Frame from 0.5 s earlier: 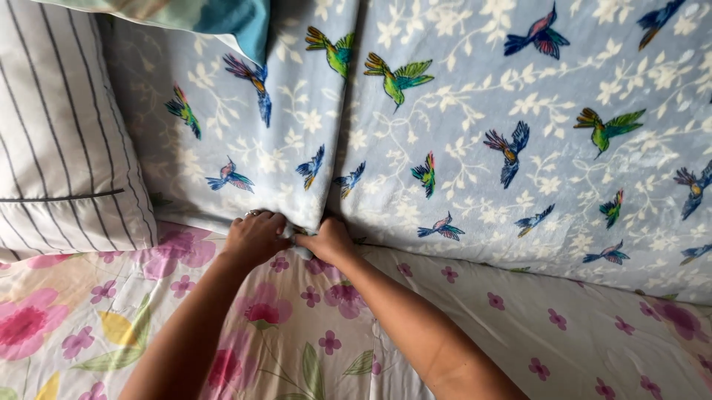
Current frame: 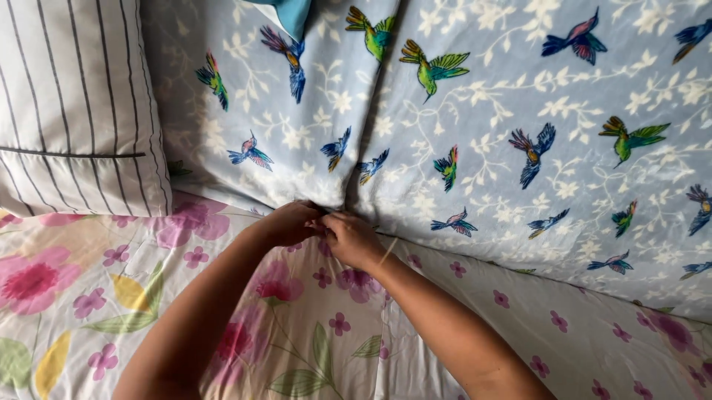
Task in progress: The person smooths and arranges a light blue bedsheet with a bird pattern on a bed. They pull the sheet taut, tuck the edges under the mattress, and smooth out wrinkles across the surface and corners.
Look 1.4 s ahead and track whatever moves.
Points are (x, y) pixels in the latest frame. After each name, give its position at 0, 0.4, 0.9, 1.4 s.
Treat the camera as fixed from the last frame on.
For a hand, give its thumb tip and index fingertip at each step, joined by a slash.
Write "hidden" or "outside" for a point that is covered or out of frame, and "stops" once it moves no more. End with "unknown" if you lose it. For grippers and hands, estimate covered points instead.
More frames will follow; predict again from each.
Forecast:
left hand: (319, 230)/(319, 224) (283, 219)/(292, 212) (256, 201)/(238, 199) (206, 170)/(198, 169)
right hand: (327, 235)/(325, 234) (306, 237)/(317, 236) (292, 230)/(301, 229) (308, 223)/(301, 212)

